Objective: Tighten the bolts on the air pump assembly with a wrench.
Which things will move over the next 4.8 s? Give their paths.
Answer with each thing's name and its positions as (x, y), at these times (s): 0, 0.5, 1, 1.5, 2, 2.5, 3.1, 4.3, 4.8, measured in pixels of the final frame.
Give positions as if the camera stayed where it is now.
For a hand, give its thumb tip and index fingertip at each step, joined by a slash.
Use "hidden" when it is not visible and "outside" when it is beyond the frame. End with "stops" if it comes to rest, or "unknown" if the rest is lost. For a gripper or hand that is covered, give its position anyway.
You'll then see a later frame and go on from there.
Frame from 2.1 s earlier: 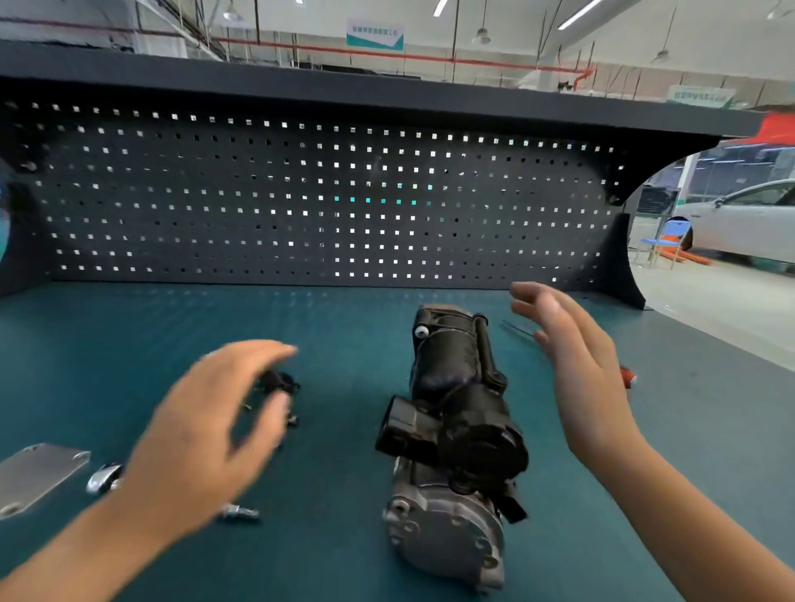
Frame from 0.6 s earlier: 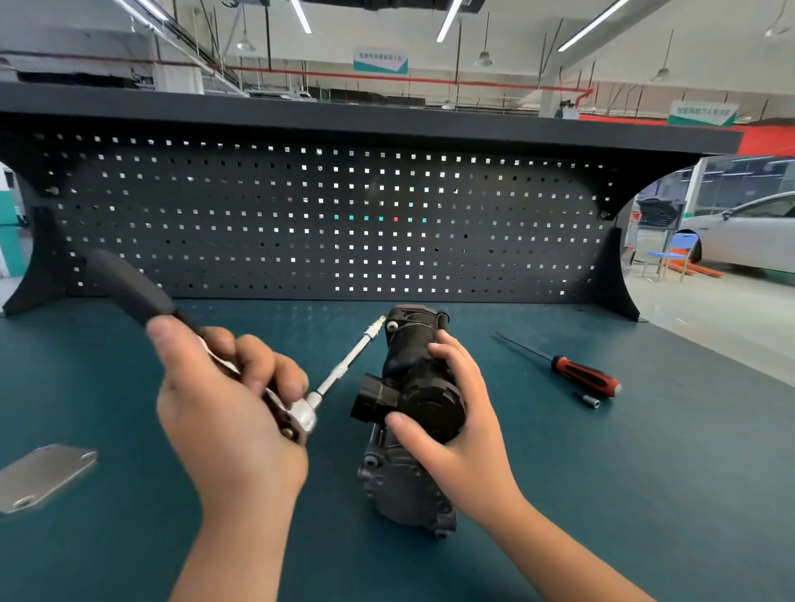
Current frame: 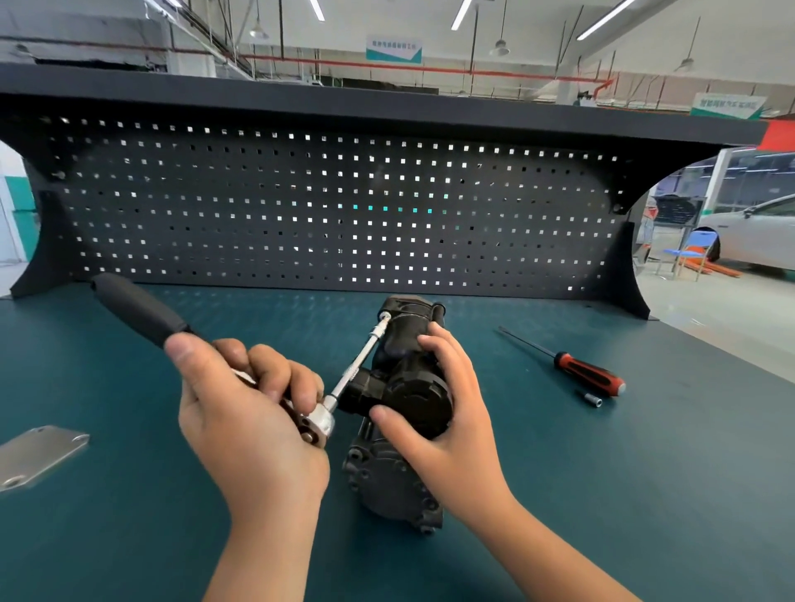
ratchet wrench with black handle and extension bar: (205, 351) (235, 356) (236, 362) (240, 369) (347, 311) (233, 363) (365, 325) (320, 323) (293, 309)
short chrome bit socket: (381, 325) (378, 338) (385, 327) (386, 327) (394, 337) (384, 328) hidden (388, 331) (383, 334)
left hand: (167, 335)/(244, 366) (206, 324)/(265, 360) (206, 332)/(272, 368) (201, 342)/(266, 352) (361, 296)/(368, 344) (182, 331)/(260, 362) (383, 308)/(394, 352) (319, 279)/(354, 357) (280, 270)/(316, 347)
right hand: (371, 410)/(402, 342) (371, 412)/(399, 347) (371, 409)/(402, 349) (376, 416)/(392, 358) (377, 414)/(398, 357) (375, 410)/(394, 356) (380, 426)/(395, 353) (371, 425)/(395, 343) (368, 434)/(405, 336)

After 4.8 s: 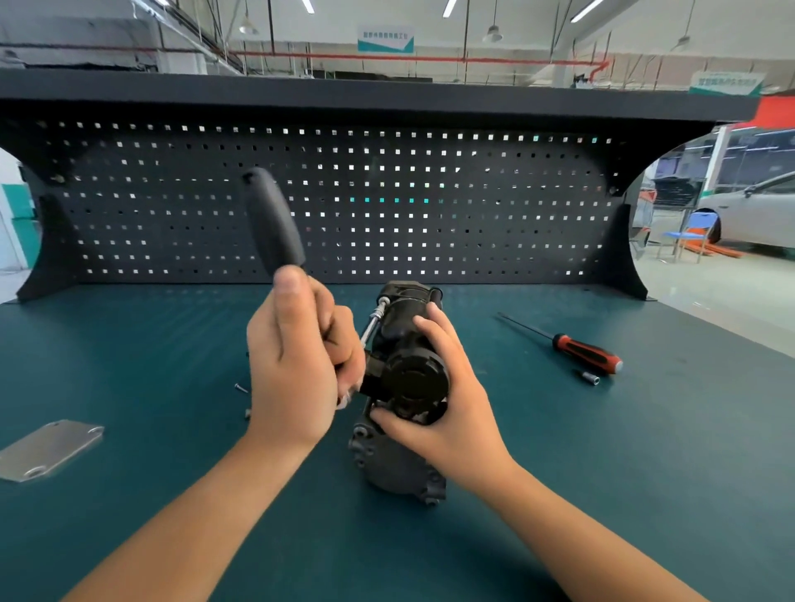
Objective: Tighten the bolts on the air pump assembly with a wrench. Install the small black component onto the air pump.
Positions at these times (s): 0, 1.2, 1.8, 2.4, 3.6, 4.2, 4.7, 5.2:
black and silver air pump: (401, 390) (406, 387) (398, 384) (402, 386) (401, 387) (433, 379) stops
ratchet wrench with black handle and extension bar: (294, 285) (359, 295) (228, 374) (232, 355) (361, 290) (140, 393) (177, 489) (183, 486)
short chrome bit socket: (380, 309) hidden (378, 309) (382, 308) hidden hidden (168, 413) (160, 414)
left hand: (280, 251)/(318, 326) (379, 276)/(373, 339) (172, 339)/(229, 355) (188, 327)/(265, 353) (386, 273)/(380, 333) (160, 393)/(168, 419) (229, 482)/(236, 490) (214, 498)/(261, 455)
right hand: (371, 412)/(403, 317) (370, 453)/(415, 317) (365, 450)/(419, 319) (363, 455)/(414, 319) (366, 449)/(415, 313) (461, 444)/(456, 369) (461, 439)/(458, 369) (459, 431)/(460, 369)

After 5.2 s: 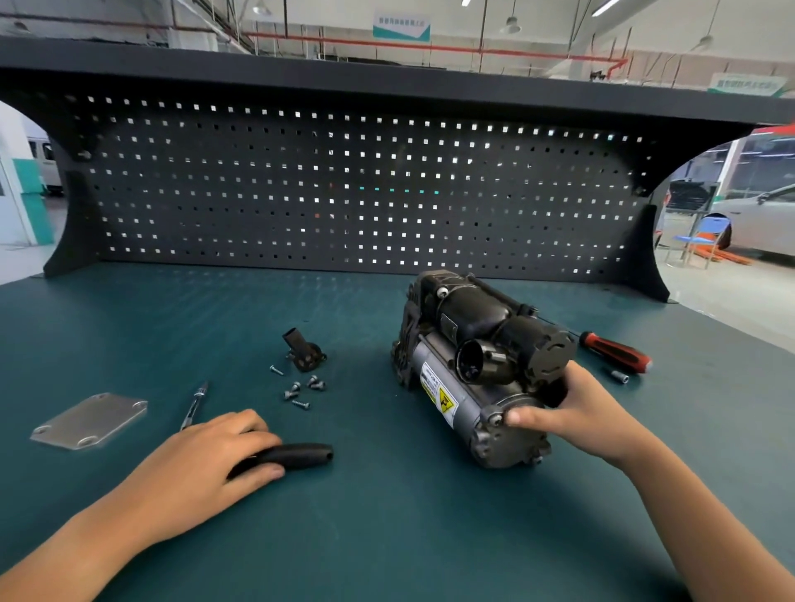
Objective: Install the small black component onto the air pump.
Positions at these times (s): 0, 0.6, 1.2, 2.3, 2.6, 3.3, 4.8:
black and silver air pump: (478, 367) (478, 355) (485, 350) (493, 331) (498, 327) (491, 343) (497, 379)
left hand: (272, 475)/(304, 436) (297, 454)/(299, 420) (475, 377)/(450, 319) (459, 243)/(441, 284) (467, 245)/(445, 280) (460, 259)/(437, 292) (450, 342)/(449, 324)
right hand: (508, 421)/(507, 361) (578, 325)/(582, 281) (563, 293)/(556, 278) (567, 267)/(550, 281) (594, 267)/(555, 281) (569, 272)/(552, 306) (572, 334)/(562, 332)

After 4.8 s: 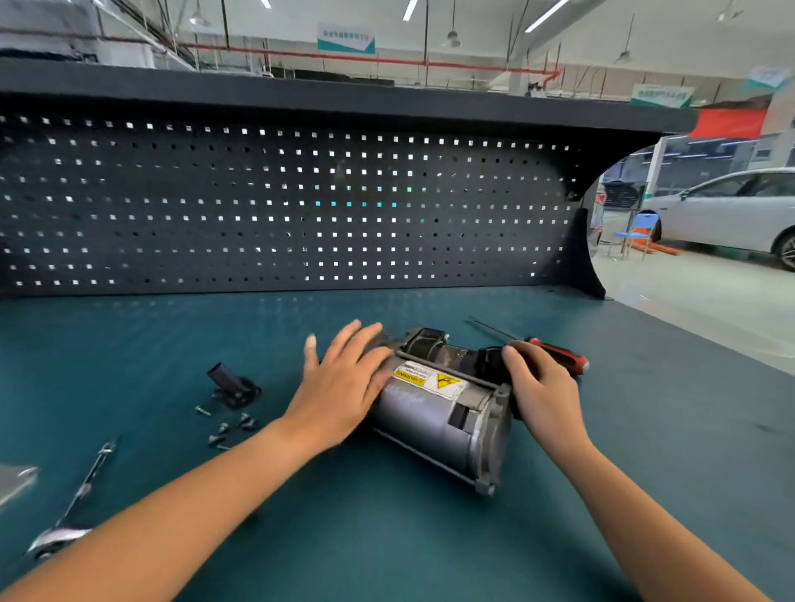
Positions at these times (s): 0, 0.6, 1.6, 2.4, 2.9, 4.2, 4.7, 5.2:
black and silver air pump: (435, 400) (434, 397) (371, 374) (358, 375) stops
ratchet wrench with black handle and extension bar: (93, 535) (93, 535) (93, 535) outside outside hidden hidden (47, 395)
short chrome bit socket: (108, 447) (108, 447) hidden (145, 485) (304, 577) (380, 452) (382, 466) hidden
left hand: (386, 364)/(387, 345) (459, 477)/(434, 404) (288, 429)/(279, 416) outside outside unknown
right hand: (505, 347)/(495, 346) (443, 472)/(468, 376) (320, 417)/(364, 418) (291, 480)/(293, 469) (278, 600)/(329, 577) (371, 441)/(389, 476) (374, 451)/(400, 491) (506, 371)/(509, 371)

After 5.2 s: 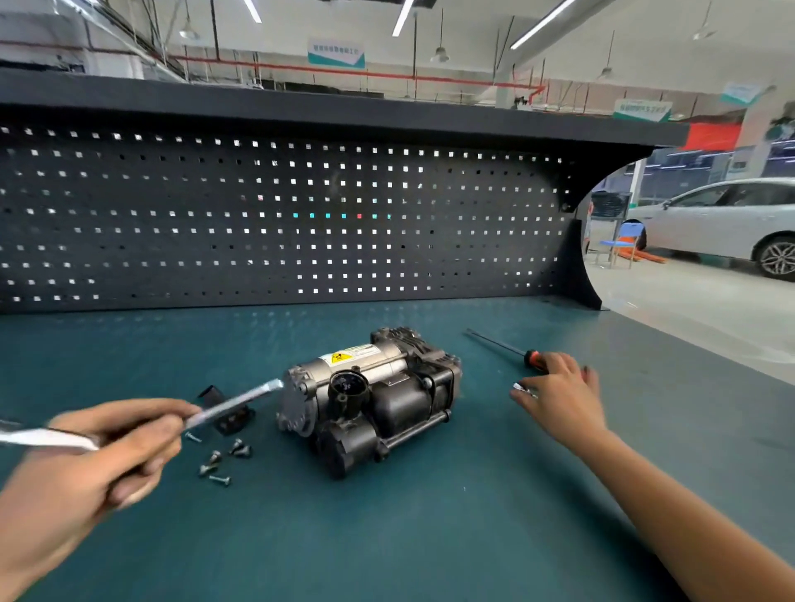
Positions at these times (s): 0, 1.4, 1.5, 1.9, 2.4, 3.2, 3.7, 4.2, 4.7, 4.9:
ratchet wrench with black handle and extension bar: (19, 434) (90, 429) (78, 428) (59, 431) (45, 432) (16, 441) outside outside outside outside
chrome socket with reddish bit: (524, 390) (436, 377) (401, 383) (297, 379) (300, 378) (297, 387) (123, 290) (134, 295) (201, 272) (163, 288)
left hand: (164, 432)/(185, 433) (238, 455)/(260, 458) (234, 454)/(258, 457) (225, 446)/(246, 451) (217, 439)/(237, 442) (215, 451)/(235, 454) (64, 367)/(58, 373) (77, 366)/(78, 370) (71, 362)/(61, 370) (84, 363)/(85, 366)
right hand: (511, 388)/(513, 387) (429, 370)/(421, 369) (395, 376)/(383, 370) (298, 361)/(301, 371) (309, 360)/(303, 366) (297, 385)/(293, 375) (182, 339)/(196, 346) (130, 272)/(120, 278) (207, 251)/(191, 258) (174, 269)/(151, 275)

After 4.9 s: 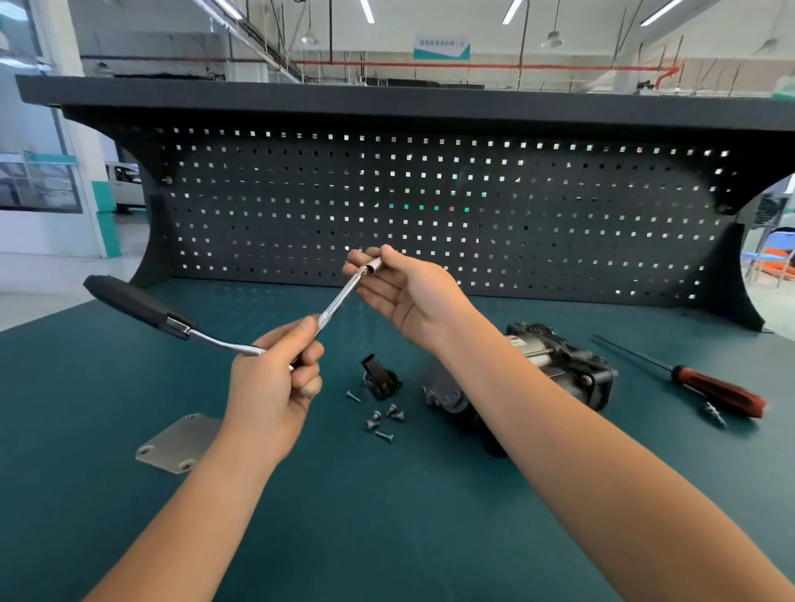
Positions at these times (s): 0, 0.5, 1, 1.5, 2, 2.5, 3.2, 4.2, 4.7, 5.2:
ratchet wrench with black handle and extension bar: (190, 331) (201, 337) (211, 355) (180, 317) (273, 386) (295, 470) (289, 468) (289, 470) stops
small black valve component: (380, 379) (380, 379) (380, 379) (380, 379) (385, 337) (563, 320) (516, 353) (515, 362) (515, 347) (575, 307)
chrome socket with reddish bit: (373, 264) (375, 267) (369, 278) (329, 273) (297, 320) (329, 392) stops
left hand: (313, 320)/(321, 322) (319, 326)/(324, 332) (326, 335)/(331, 343) (283, 322)/(291, 321) (252, 385)/(279, 381) (258, 459)/(284, 451) (258, 458)/(280, 444) (262, 457)/(278, 443) (266, 461)/(281, 442) (273, 457)/(289, 439)
right hand: (376, 249)/(365, 253) (375, 250)/(362, 253) (369, 261)/(357, 265) (373, 308)/(373, 307) (361, 329)/(386, 311) (565, 278)/(553, 301) (498, 328)/(499, 332) (518, 321)/(534, 347) (486, 350)/(503, 301) (562, 308)/(562, 279)

